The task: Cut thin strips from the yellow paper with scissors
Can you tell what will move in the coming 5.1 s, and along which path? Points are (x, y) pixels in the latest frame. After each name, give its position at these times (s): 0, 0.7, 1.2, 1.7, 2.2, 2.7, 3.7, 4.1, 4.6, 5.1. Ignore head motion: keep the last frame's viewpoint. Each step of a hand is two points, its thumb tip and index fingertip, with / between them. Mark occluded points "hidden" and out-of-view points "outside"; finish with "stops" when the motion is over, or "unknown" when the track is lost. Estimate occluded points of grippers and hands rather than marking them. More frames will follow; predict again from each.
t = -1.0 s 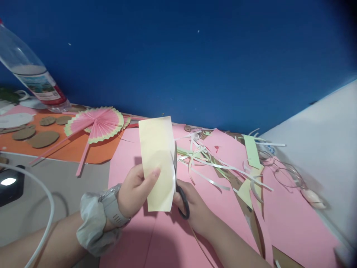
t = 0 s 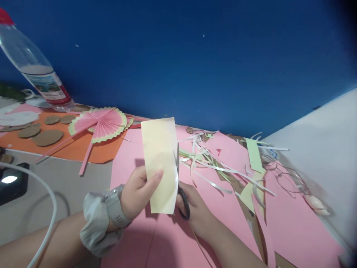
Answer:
yellow paper sheet: (161, 165) (161, 165) (161, 165) (160, 165) (161, 164) (161, 169) (160, 169) (164, 176) stops
left hand: (164, 168)/(169, 185) (164, 167)/(168, 184) (165, 167)/(167, 184) (164, 167)/(169, 183) (164, 167)/(173, 180) (163, 168)/(167, 182) (162, 162)/(163, 162) (165, 169)/(166, 170) (165, 170)/(169, 169) (165, 170)/(169, 168)
right hand: (171, 191)/(173, 204) (166, 192)/(174, 204) (166, 194)/(174, 204) (170, 197)/(171, 203) (167, 191)/(167, 203) (165, 198)/(173, 204) (172, 190)/(171, 201) (173, 188)/(171, 203) (175, 188)/(158, 191) (173, 188)/(157, 189)

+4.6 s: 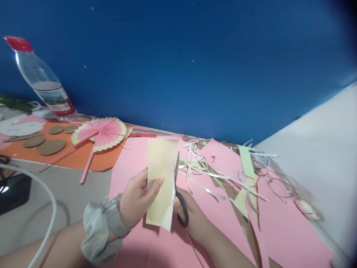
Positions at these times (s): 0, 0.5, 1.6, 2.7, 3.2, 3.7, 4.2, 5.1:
left hand: (162, 177)/(166, 176) (161, 177)/(165, 175) (162, 176)/(165, 176) (162, 176)/(165, 176) (162, 175)/(163, 179) (162, 176)/(164, 179) (164, 177)/(164, 182) (168, 181)/(170, 185)
right hand: (171, 194)/(155, 198) (169, 194)/(154, 196) (170, 195)/(161, 206) (169, 195)/(166, 207) (168, 194)/(167, 207) (168, 195)/(167, 207) (170, 195)/(169, 207) (178, 191)/(161, 202)

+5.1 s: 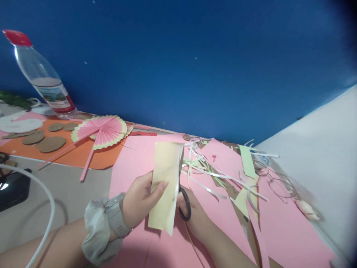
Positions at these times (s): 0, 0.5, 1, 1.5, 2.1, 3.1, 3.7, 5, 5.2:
yellow paper sheet: (166, 186) (165, 186) (164, 185) (164, 183) (164, 184) (163, 191) (165, 194) (161, 191) (161, 194)
left hand: (169, 179)/(171, 184) (169, 179)/(169, 187) (169, 179)/(169, 186) (168, 178)/(168, 182) (168, 177)/(168, 181) (164, 172)/(166, 172) (166, 176)/(169, 173) (165, 175)/(165, 174) (165, 175)/(166, 170)
right hand: (179, 189)/(162, 201) (175, 188)/(161, 199) (176, 189)/(174, 205) (174, 190)/(170, 204) (173, 189)/(172, 203) (176, 189)/(174, 208) (176, 186)/(167, 200) (174, 187)/(159, 190) (173, 186)/(158, 193)

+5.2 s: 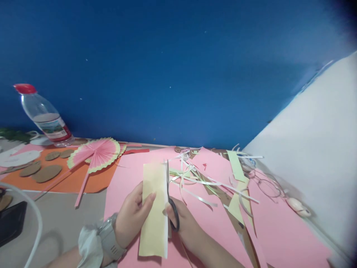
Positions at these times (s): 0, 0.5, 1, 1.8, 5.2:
left hand: (156, 189)/(159, 185) (157, 190)/(158, 193) (157, 191)/(158, 194) (156, 192)/(158, 194) (161, 194)/(166, 187)
right hand: (163, 200)/(152, 209) (165, 202)/(153, 208) (165, 203)/(154, 214) (164, 203)/(153, 212) (168, 201)/(152, 200)

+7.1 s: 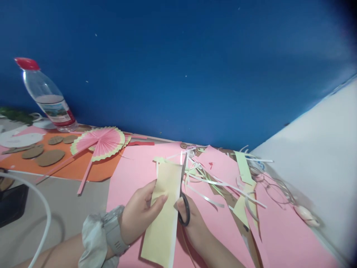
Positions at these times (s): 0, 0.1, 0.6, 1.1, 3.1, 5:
yellow paper sheet: (164, 213) (164, 212) (163, 212) (165, 213) (164, 213) (172, 225)
black-handled scissors: (181, 188) (182, 188) (181, 187) (183, 187) (183, 186) (207, 184)
left hand: (169, 193)/(174, 182) (169, 193)/(174, 182) (168, 192)/(173, 182) (170, 194)/(176, 188) (169, 194)/(175, 184) (177, 205)/(179, 212)
right hand: (177, 194)/(159, 196) (177, 194)/(159, 195) (176, 194)/(159, 195) (179, 192)/(163, 201) (179, 190)/(166, 201) (203, 200)/(175, 183)

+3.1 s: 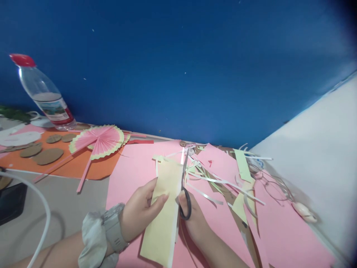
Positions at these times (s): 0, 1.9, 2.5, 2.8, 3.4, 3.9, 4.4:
yellow paper sheet: (163, 211) (172, 222) (166, 207) (162, 211) (167, 207) (176, 196) (153, 171)
black-handled scissors: (183, 184) (206, 181) (224, 192) (213, 184) (204, 188) (211, 183) (192, 194)
left hand: (169, 192)/(175, 181) (177, 202)/(179, 209) (167, 186)/(164, 200) (166, 183)/(169, 194) (167, 185)/(178, 191) (177, 213)/(178, 211) (164, 181)/(165, 192)
right hand: (179, 188)/(166, 199) (203, 197)/(174, 181) (209, 184)/(198, 170) (198, 181)/(187, 177) (179, 185)/(182, 191) (188, 178)/(189, 184) (171, 193)/(175, 199)

